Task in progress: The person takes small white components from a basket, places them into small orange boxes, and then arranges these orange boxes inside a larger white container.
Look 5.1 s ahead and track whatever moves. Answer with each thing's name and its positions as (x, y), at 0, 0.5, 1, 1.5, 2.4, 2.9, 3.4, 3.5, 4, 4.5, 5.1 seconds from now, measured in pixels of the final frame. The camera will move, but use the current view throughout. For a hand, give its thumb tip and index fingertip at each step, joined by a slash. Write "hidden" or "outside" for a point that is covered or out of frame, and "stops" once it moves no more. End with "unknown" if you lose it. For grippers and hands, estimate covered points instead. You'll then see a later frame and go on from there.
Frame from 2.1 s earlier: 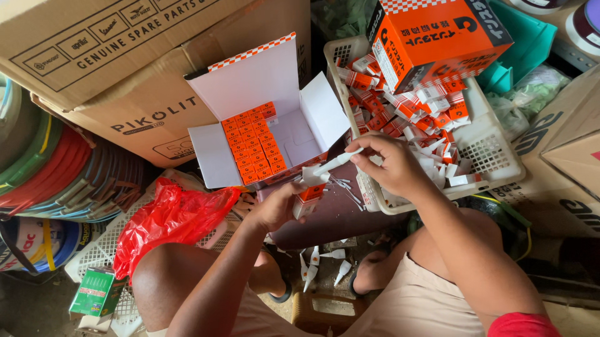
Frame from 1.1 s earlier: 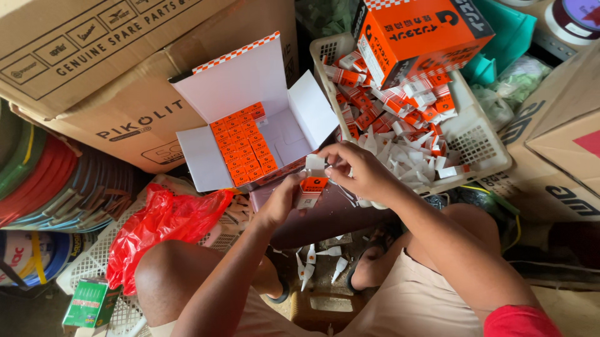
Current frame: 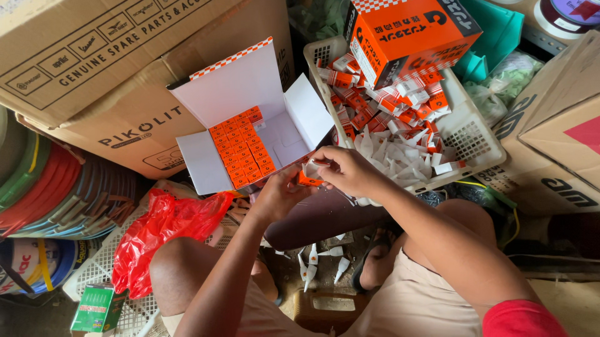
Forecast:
small orange glue box: (310, 175) (301, 172) (284, 165) (276, 166) (271, 169) (282, 174) (270, 164) (270, 164) (268, 165) (266, 165) (275, 168)
left hand: (320, 192)/(309, 181) (304, 191)/(302, 176) (298, 175)/(280, 157) (288, 175)/(266, 159) (282, 175)/(266, 161) (295, 183)/(280, 166) (282, 173)/(263, 159) (281, 173)/(262, 159) (278, 174)/(260, 159) (277, 174)/(260, 158) (283, 180)/(268, 161)
right hand: (321, 169)/(314, 165) (312, 160)/(308, 157) (306, 154)/(302, 158) (302, 189)/(300, 188) (293, 166)/(295, 169) (295, 167)/(295, 166) (302, 158)/(300, 158) (294, 177)/(296, 176) (297, 193)/(292, 196) (296, 196)/(300, 196) (295, 156)/(291, 146)

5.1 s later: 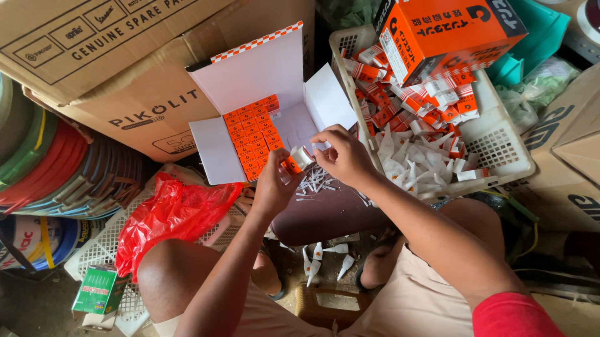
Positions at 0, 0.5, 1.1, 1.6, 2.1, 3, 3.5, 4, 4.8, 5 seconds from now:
small orange glue box: (294, 163) (299, 160) (307, 163) (307, 162) (304, 162) (297, 163) (302, 159) (289, 117) (274, 108) (274, 108)
left hand: (302, 175)/(288, 155) (315, 173)/(294, 153) (316, 174)/(308, 156) (316, 170)/(304, 153) (311, 169)/(304, 156) (294, 159)/(302, 162) (297, 156)/(301, 157) (294, 178)/(277, 154) (303, 197)/(278, 158) (303, 196)/(279, 157)
right hand: (317, 152)/(314, 141) (313, 164)/(308, 145) (320, 155)/(314, 146) (313, 155)/(305, 150) (313, 158)/(304, 156) (308, 168)/(302, 163) (305, 169)/(305, 152) (291, 122)/(292, 108) (277, 114)/(281, 104) (276, 117)/(280, 107)

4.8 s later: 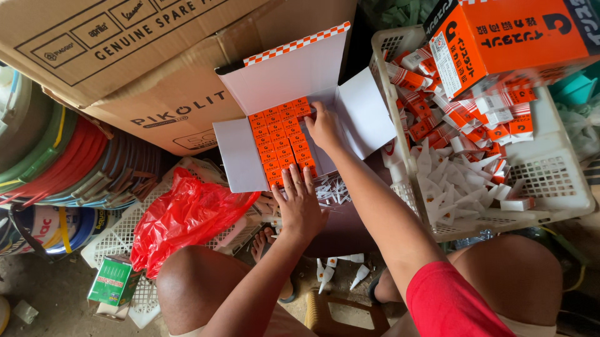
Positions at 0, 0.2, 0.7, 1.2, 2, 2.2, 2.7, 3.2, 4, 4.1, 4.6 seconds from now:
small orange glue box: hidden hidden hidden hidden hidden hidden (489, 102) (519, 124) (371, 188) (368, 189) (360, 192)
small orange glue box: hidden hidden hidden hidden hidden hidden (482, 122) (521, 171) (371, 210) (375, 211) (410, 228)
small orange glue box: hidden hidden hidden hidden hidden hidden (435, 125) (450, 164) (349, 215) (351, 215) (360, 220)
left hand: (329, 212)/(306, 169) (328, 212)/(307, 167) (330, 209)/(313, 167) (339, 211)/(322, 178) (340, 207)/(323, 177) (338, 206)/(322, 177) (337, 206)/(322, 177) (332, 203)/(320, 175) (348, 240)/(337, 218) (351, 242)/(342, 217) (342, 229)/(340, 208)
right hand: (305, 117)/(310, 106) (304, 120)/(309, 110) (324, 140)/(322, 111) (442, 180)/(439, 167) (490, 120)/(528, 111) (494, 99)/(522, 101) (458, 110)/(464, 114) (478, 148)/(488, 136) (359, 200)/(369, 194) (361, 197)/(369, 193) (358, 203)/(365, 199)

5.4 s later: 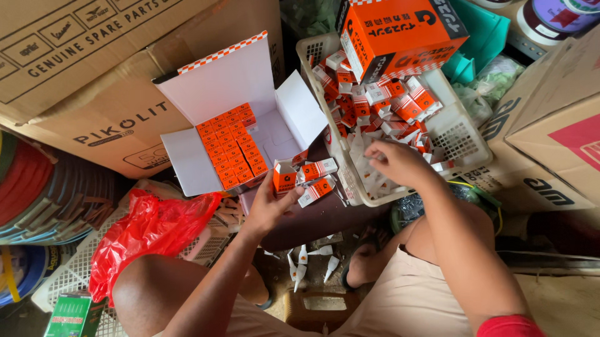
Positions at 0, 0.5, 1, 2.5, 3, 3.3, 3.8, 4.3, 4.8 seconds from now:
small orange glue box: (284, 178) (279, 184) (274, 177) (293, 194) (296, 197) (295, 196) (287, 180) (267, 174) (262, 173)
white glue tube: hidden hidden (379, 165) (319, 173) (308, 184) (301, 182) hidden hidden hidden
left hand: (305, 190)/(291, 172) (301, 195)/(289, 183) (290, 189)/(265, 169) (296, 207)/(290, 177) (301, 212)/(297, 180) (300, 211)/(296, 177) (295, 196)/(283, 165) (275, 185)/(264, 159) (267, 185)/(256, 158)
right hand: (373, 163)/(369, 157) (375, 179)/(375, 165) (381, 162)/(380, 159) (332, 170)/(333, 168) (309, 192)/(311, 178) (308, 191)/(306, 175) (298, 165)/(297, 171) (290, 197)/(296, 199) (290, 196)/(294, 199)

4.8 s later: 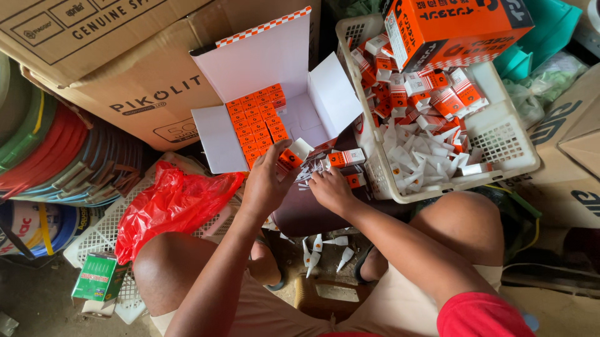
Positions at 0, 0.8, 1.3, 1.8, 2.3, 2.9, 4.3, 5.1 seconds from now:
small orange glue box: (292, 157) (293, 155) (298, 159) (314, 174) (322, 182) (318, 177) (299, 160) (298, 159)
left hand: (297, 170)/(288, 141) (297, 171)/(288, 141) (297, 171)/(298, 142) (306, 184)/(318, 159) (316, 194)/(324, 170) (323, 192)/(325, 161) (300, 173)/(297, 144) (300, 173)/(295, 143)
right hand: (314, 183)/(317, 187) (317, 178)/(320, 176) (332, 157)/(334, 159) (345, 185)/(352, 187) (349, 188)/(348, 183) (334, 166)/(331, 158) (323, 179)/(327, 180) (317, 162)/(323, 158)

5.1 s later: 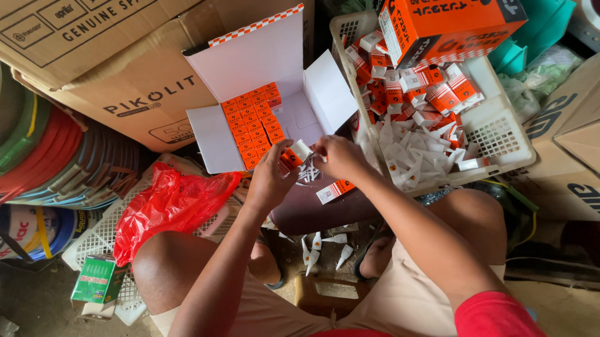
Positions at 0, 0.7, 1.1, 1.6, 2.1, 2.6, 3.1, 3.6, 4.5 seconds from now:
small orange glue box: (293, 156) (299, 160) (306, 161) (306, 160) (302, 158) (304, 158) (302, 157) (300, 158) (303, 148)
left hand: (296, 171)/(290, 141) (307, 173)/(298, 141) (316, 174)/(296, 142) (321, 173)/(298, 141) (315, 168)/(300, 144) (315, 170)/(300, 147) (315, 169)/(298, 146) (310, 170)/(294, 143) (307, 163)/(292, 138)
right hand: (314, 159)/(320, 155) (318, 155)/(315, 148) (319, 154)/(319, 131) (318, 152)/(319, 142) (314, 156)/(312, 146) (317, 152)/(316, 149) (314, 152)/(305, 147) (309, 160)/(300, 151) (304, 156)/(310, 141)

